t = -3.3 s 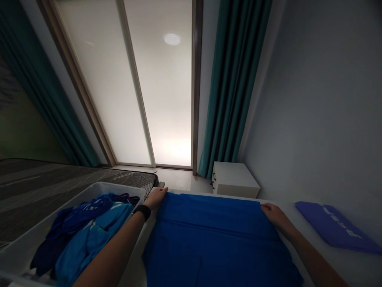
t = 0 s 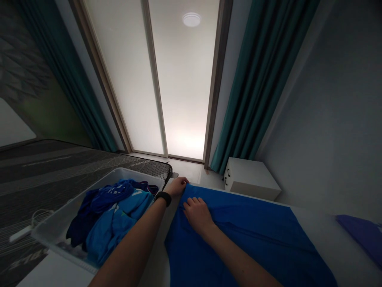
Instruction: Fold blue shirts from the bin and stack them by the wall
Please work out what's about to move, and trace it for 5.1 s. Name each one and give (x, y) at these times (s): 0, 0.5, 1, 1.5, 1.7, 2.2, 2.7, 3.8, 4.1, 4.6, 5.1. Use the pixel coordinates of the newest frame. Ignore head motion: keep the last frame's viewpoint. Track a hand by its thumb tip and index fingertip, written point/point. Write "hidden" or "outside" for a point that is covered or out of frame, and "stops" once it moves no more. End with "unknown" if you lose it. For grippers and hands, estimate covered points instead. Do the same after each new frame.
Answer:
bright blue shirt: (242, 242) (242, 241) (242, 241) (241, 251) (240, 254) (244, 255) (242, 254) (243, 256) (244, 257) (245, 257) (241, 252)
left hand: (184, 184)/(188, 184) (185, 181)/(187, 184) (185, 183)/(187, 184) (185, 190)/(186, 185) (185, 193)/(185, 188) (187, 200)/(187, 198) (187, 201)/(188, 199) (181, 197)/(182, 193) (180, 197)/(182, 195) (180, 199)/(182, 197) (216, 201)/(212, 193)
right hand: (184, 209)/(185, 209) (181, 219)/(179, 210) (180, 223)/(176, 210) (223, 211)/(215, 204) (260, 217)/(253, 215) (314, 247)/(304, 240) (312, 248)/(304, 242) (317, 250)/(312, 248) (315, 248)/(309, 247) (314, 247)/(307, 245) (251, 209)/(252, 200)

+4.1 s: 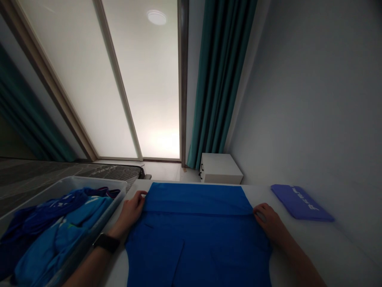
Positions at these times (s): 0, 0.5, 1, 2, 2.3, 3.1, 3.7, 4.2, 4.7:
left hand: (144, 197)/(147, 195) (144, 198)/(147, 196) (181, 194)/(179, 187) (195, 207)/(194, 191) (195, 207)/(194, 190) (194, 207)/(194, 190) (195, 207)/(193, 191) (174, 196)/(172, 184) (171, 196)/(167, 184)
right hand: (255, 214)/(253, 215) (255, 213)/(251, 214) (211, 195)/(214, 187) (219, 199)/(223, 190) (233, 199)/(236, 190) (231, 196)/(235, 188) (203, 195)/(206, 184) (201, 197)/(205, 187) (194, 195)/(199, 184)

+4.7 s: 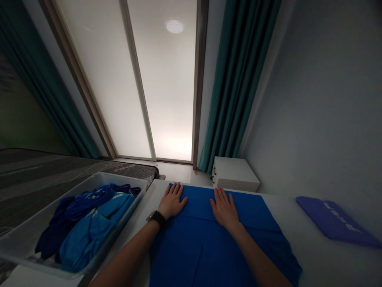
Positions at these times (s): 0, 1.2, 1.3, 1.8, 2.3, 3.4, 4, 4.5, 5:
right hand: (211, 199)/(215, 188) (255, 206)/(256, 196) (254, 206)/(255, 196) (214, 200)/(215, 190) (240, 203)/(239, 192) (254, 206)/(252, 194) (265, 206)/(259, 196) (267, 203)/(262, 193) unknown

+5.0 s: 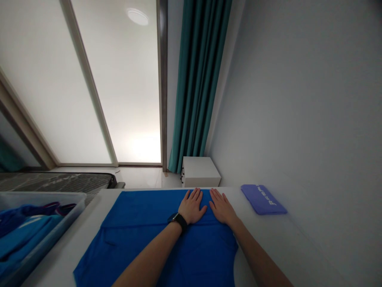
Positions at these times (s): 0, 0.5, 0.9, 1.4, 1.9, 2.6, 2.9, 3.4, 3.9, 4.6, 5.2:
bright blue shirt: (164, 239) (164, 239) (164, 239) (164, 239) (165, 236) (164, 233) (162, 240) outside hidden outside outside
left hand: (207, 206)/(204, 192) (171, 203)/(169, 192) (134, 205)/(135, 194) (123, 195)/(132, 193) (123, 195)/(125, 195) (125, 192)/(123, 194) (122, 191)/(120, 193) (103, 206)/(103, 204) (55, 278)/(64, 271) outside (82, 254)/(89, 247)

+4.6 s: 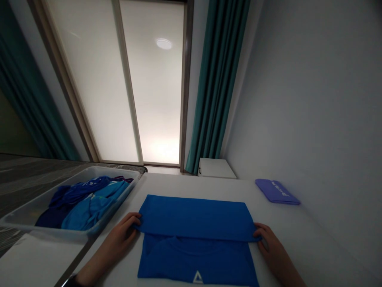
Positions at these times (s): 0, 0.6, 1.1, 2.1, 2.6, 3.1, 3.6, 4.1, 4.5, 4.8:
bright blue shirt: (198, 238) (199, 238) (201, 233) (199, 229) (199, 226) (197, 225) (196, 222) stops
left hand: (137, 230)/(139, 228) (146, 200)/(146, 200) (149, 194)/(146, 202) (144, 196)/(144, 206) (150, 197)/(148, 203) (152, 195)/(153, 198) (146, 194)/(148, 200) (148, 197)/(146, 202) (148, 198)/(147, 202) (149, 200)/(148, 202)
right hand: (259, 241)/(254, 238) (252, 216)/(249, 211) (243, 204)/(246, 212) (160, 206)/(156, 202) (159, 209)/(156, 203) (162, 207)/(160, 200) (163, 205)/(157, 201) stops

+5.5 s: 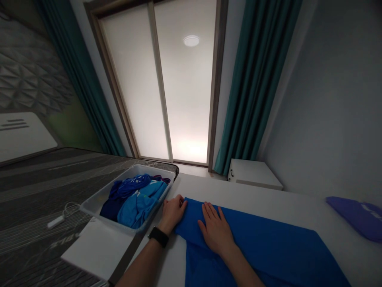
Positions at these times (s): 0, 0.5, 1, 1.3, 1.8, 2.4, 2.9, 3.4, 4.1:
bright blue shirt: (252, 250) (253, 255) (253, 258) (253, 258) (245, 259) (245, 260) (241, 259) (246, 261) (246, 262)
left hand: (185, 200)/(184, 204) (188, 201)/(189, 196) (198, 219)/(195, 203) (198, 217)/(195, 202) (196, 216)/(195, 202) (194, 216)/(194, 201) unknown
right hand: (199, 219)/(202, 205) (200, 219)/(202, 205) (206, 217)/(208, 203) (214, 218)/(216, 204) (311, 234)/(307, 226) (316, 238)/(312, 236) (315, 233)/(312, 237) (315, 232)/(315, 236) (261, 232)/(261, 217)

